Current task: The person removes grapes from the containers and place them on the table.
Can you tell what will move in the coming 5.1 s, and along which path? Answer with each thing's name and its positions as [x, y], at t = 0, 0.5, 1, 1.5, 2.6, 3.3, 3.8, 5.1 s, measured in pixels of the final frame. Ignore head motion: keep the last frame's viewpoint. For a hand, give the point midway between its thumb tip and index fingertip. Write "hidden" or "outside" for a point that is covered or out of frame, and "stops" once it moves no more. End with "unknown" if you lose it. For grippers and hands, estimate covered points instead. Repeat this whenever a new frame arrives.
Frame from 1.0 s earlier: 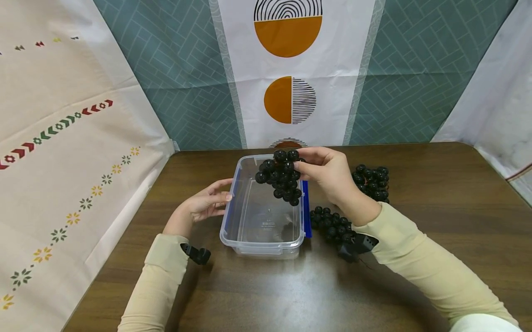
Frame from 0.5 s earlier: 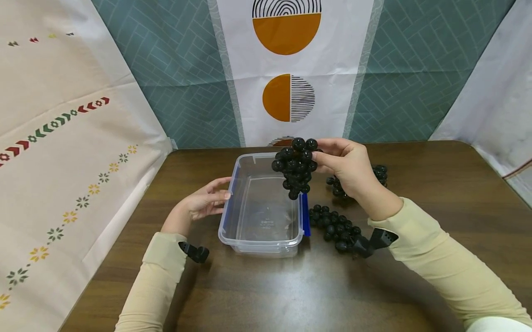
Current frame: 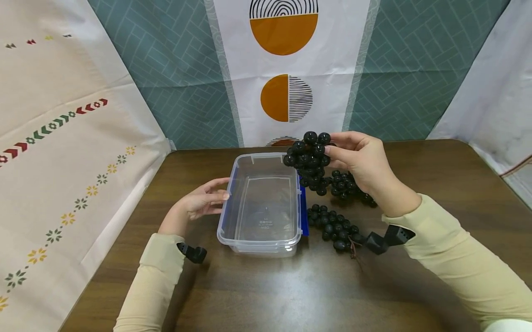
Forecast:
bunch of black grapes: [309, 160] [329, 160] [351, 166] [373, 180] [416, 192] [399, 203] [390, 213] [384, 223]
right hand: [325, 143] [344, 145] [368, 152] [392, 164] [431, 175] [409, 191] [393, 199] [390, 215]

